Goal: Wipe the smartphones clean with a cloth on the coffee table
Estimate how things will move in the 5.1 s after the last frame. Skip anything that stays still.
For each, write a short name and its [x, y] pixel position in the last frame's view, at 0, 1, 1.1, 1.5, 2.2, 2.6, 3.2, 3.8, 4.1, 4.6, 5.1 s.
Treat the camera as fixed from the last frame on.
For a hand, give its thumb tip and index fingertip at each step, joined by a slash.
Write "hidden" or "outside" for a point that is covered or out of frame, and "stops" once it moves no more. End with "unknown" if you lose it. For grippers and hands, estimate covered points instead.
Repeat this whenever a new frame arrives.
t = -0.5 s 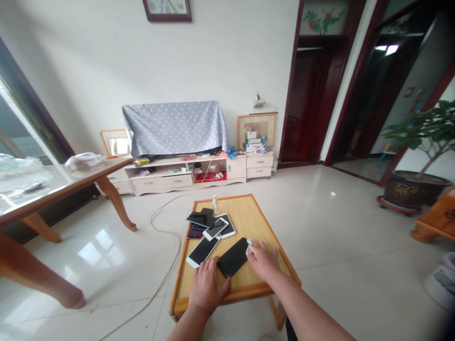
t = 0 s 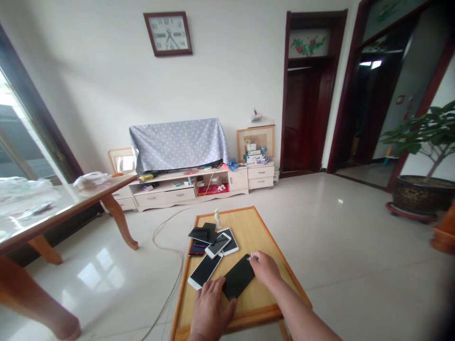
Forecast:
black smartphone: [238, 277] [236, 274] [236, 275] [238, 275] [239, 278] [243, 277] [244, 279] [245, 279] [242, 281] [236, 285] [233, 287]
small white wiping cloth: [252, 258] [251, 253] [250, 251] [257, 254] [260, 258] [260, 261] [266, 258] [262, 264] [259, 272] [251, 274] [238, 290]
left hand: [230, 301]/[226, 279] [227, 298]/[226, 281] [225, 296]/[227, 281] [229, 293]/[229, 285] [230, 283]/[228, 281] [244, 295]/[234, 270] [242, 295]/[234, 272] [243, 296]/[235, 273] [245, 299]/[235, 274] [229, 309]/[218, 277] [224, 310]/[216, 281]
right hand: [251, 257]/[251, 257] [250, 254]/[250, 254] [250, 254]/[250, 254] [257, 254]/[258, 261] [255, 260]/[258, 264] [256, 261]/[259, 267] [268, 258]/[269, 264] [263, 263]/[266, 271] [261, 271]/[260, 272] [255, 274]/[252, 273] [240, 302]/[236, 283]

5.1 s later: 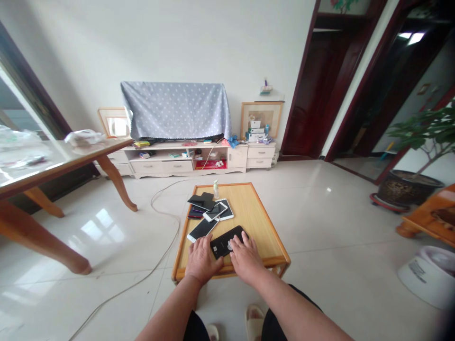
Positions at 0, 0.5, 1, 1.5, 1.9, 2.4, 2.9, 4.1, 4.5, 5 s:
small white wiping cloth: [232, 244] [232, 240] [225, 246] [213, 250] [213, 244] [227, 229] [236, 233] [223, 244] [231, 241] [233, 244]
right hand: [233, 253]/[230, 240] [232, 253]/[228, 241] [223, 258]/[220, 247] [216, 255]/[213, 247] [215, 250]/[211, 243] [226, 236]/[224, 228] [236, 243]/[234, 232] [226, 252]/[223, 241] [232, 251]/[229, 241] [233, 258]/[230, 245]

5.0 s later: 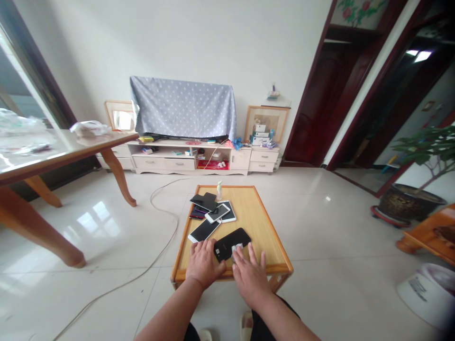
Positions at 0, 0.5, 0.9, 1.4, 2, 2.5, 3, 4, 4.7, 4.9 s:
small white wiping cloth: [237, 248] [223, 251] [220, 252] [233, 233] [221, 242] [221, 249] [218, 247] [223, 250] [238, 227] [245, 232]
right hand: [236, 262]/[234, 249] [223, 260]/[216, 255] [221, 260]/[213, 255] [229, 243]/[227, 236] [224, 250]/[220, 240] [225, 256]/[220, 247] [218, 259]/[213, 249] [227, 258]/[222, 249] [237, 233]/[235, 227] [243, 239]/[243, 230]

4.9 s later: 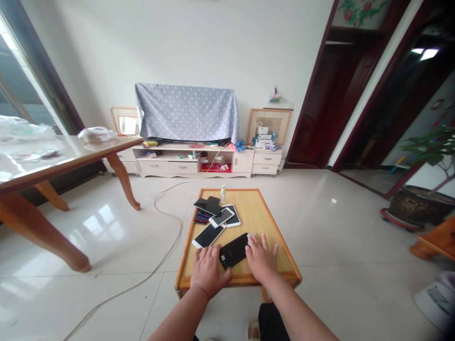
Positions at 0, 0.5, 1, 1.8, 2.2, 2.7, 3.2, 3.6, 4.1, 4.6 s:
small white wiping cloth: [251, 238] [241, 256] [234, 260] [222, 253] [248, 242] [243, 239] [245, 235] [239, 245] [242, 245] [253, 252]
right hand: [249, 246]/[249, 235] [239, 274]/[236, 259] [237, 270]/[231, 262] [221, 264]/[213, 254] [245, 254]/[242, 246] [240, 248]/[236, 241] [243, 241]/[240, 234] [239, 255]/[235, 246] [240, 256]/[238, 247] [248, 264]/[249, 252]

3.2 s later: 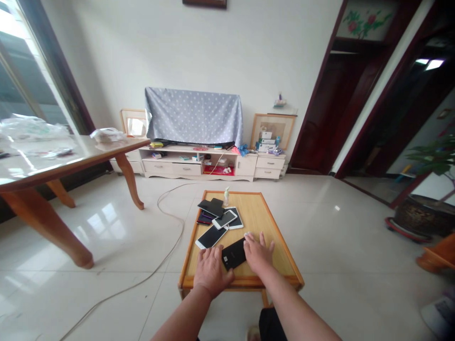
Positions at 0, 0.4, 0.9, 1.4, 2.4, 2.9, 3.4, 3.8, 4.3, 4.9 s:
small white wiping cloth: [248, 237] [242, 246] [245, 247] [256, 253] [232, 258] [228, 257] [227, 253] [224, 249] [230, 244] [234, 244]
right hand: [246, 243]/[243, 236] [242, 256]/[238, 247] [243, 257]/[241, 248] [250, 265]/[251, 253] [235, 268]/[229, 259] [231, 263]/[225, 256] [230, 259]/[223, 253] [227, 257]/[220, 249] [232, 250]/[228, 244] [234, 253]/[229, 245]

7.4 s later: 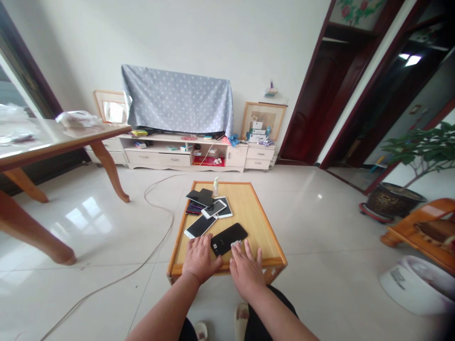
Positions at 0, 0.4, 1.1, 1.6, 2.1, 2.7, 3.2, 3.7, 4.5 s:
small white wiping cloth: [236, 244] [222, 248] [235, 237] [236, 227] [226, 237] [232, 242] [235, 229] [221, 233] [237, 233]
right hand: [233, 258]/[231, 245] [221, 257]/[215, 251] [230, 249]/[228, 239] [233, 232]/[231, 226] [221, 249]/[218, 240] [226, 254]/[224, 244] [230, 237]/[229, 231] [219, 241]/[214, 234] [237, 250]/[230, 236]

